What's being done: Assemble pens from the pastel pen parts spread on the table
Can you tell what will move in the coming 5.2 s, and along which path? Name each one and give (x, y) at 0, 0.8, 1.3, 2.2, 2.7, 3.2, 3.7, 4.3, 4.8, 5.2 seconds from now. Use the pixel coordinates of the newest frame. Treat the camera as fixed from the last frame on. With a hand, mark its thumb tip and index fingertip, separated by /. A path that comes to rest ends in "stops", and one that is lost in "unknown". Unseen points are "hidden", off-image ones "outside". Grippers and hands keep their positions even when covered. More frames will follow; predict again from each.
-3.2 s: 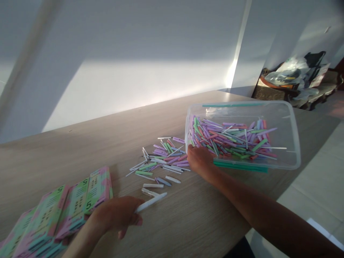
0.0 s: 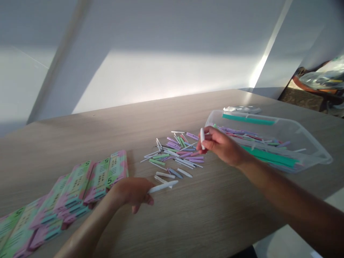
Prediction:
white pen rear barrel: (155, 189) (153, 184) (152, 183) (150, 182) (147, 181) (142, 181) (141, 181) stops
white pen front barrel: (170, 184) (167, 179) (170, 174) (174, 168) (171, 170) (161, 167) (157, 173) (165, 170) (164, 172) (167, 173)
short white tapered pen piece: (203, 138) (178, 173) (182, 170) (188, 161) (183, 164) (176, 158) (167, 168) (168, 171) (162, 168) (165, 169)
thin white ink refill: hidden hidden (161, 179) (162, 176) (158, 176) (152, 174) (150, 176) (154, 176) stops
left hand: (148, 202)/(152, 204) (148, 200)/(152, 197) (147, 198)/(152, 195) (144, 196)/(148, 196) (143, 194)/(146, 195) (139, 197)/(142, 196) (137, 199)/(144, 193) (137, 199)/(145, 195) (139, 200)/(147, 195) (137, 199)/(147, 194)
right hand: (203, 140)/(201, 138) (169, 179)/(170, 178) (173, 175)/(172, 174) (181, 162)/(180, 167) (175, 170)/(173, 167) (168, 161)/(167, 162) (156, 176)/(154, 167) (159, 175)/(157, 173) (150, 182)/(152, 177) (154, 180)/(155, 178)

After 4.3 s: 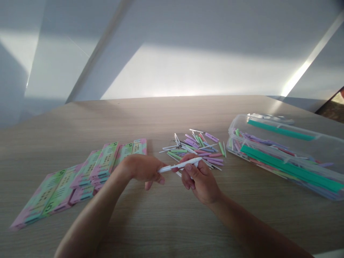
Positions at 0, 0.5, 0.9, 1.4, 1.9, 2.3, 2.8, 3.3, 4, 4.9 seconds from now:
white pen rear barrel: (165, 169) (166, 170) (164, 170) (166, 170) (167, 169) (167, 170) (168, 171) (169, 172) (169, 171) (172, 174)
white pen front barrel: (192, 161) (191, 163) (195, 165) (193, 157) (206, 145) (203, 144) hidden hidden hidden hidden
short white tapered pen piece: (196, 163) (189, 159) (193, 161) (193, 154) (202, 158) (201, 156) (202, 156) (207, 139) hidden hidden
thin white ink refill: (177, 166) (177, 166) (178, 168) (179, 164) (188, 159) (191, 158) (185, 159) stops
right hand: (187, 165)/(184, 163) (178, 169)/(179, 166) (181, 168)/(182, 167) (184, 163)/(182, 162) (202, 147)/(198, 149) (199, 147)/(195, 150) (199, 147)/(195, 148) (203, 143)/(201, 143) (204, 158)/(202, 156) (204, 159)/(202, 156)

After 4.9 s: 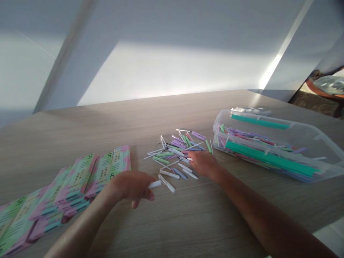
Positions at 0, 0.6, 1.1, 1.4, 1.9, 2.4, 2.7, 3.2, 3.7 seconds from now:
short white tapered pen piece: hidden hidden hidden hidden (192, 149) (189, 149) (178, 160) (178, 169) (170, 179)
thin white ink refill: (182, 156) (183, 156) (183, 156) (182, 155) (186, 154) (184, 155) (173, 164) (172, 170) (170, 178)
right hand: (191, 160)/(189, 157) (195, 162)/(195, 162) (196, 163)/(198, 163) (194, 162)/(196, 162) (188, 153)/(184, 151) (185, 157)/(184, 157) (174, 167)/(173, 167) (168, 175)/(170, 173) (159, 188)/(161, 179)

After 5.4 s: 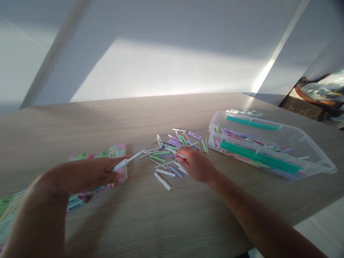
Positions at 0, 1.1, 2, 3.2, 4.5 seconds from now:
white pen rear barrel: hidden (130, 170) (132, 173) (137, 174) (139, 176)
short white tapered pen piece: (181, 156) hidden hidden (175, 155) (173, 162)
thin white ink refill: hidden (146, 162) (149, 164) (155, 168) (155, 170)
right hand: (179, 158)/(178, 159) (179, 158)/(178, 159) (182, 173)/(183, 171) (169, 159)/(172, 161) (167, 162)/(169, 165)

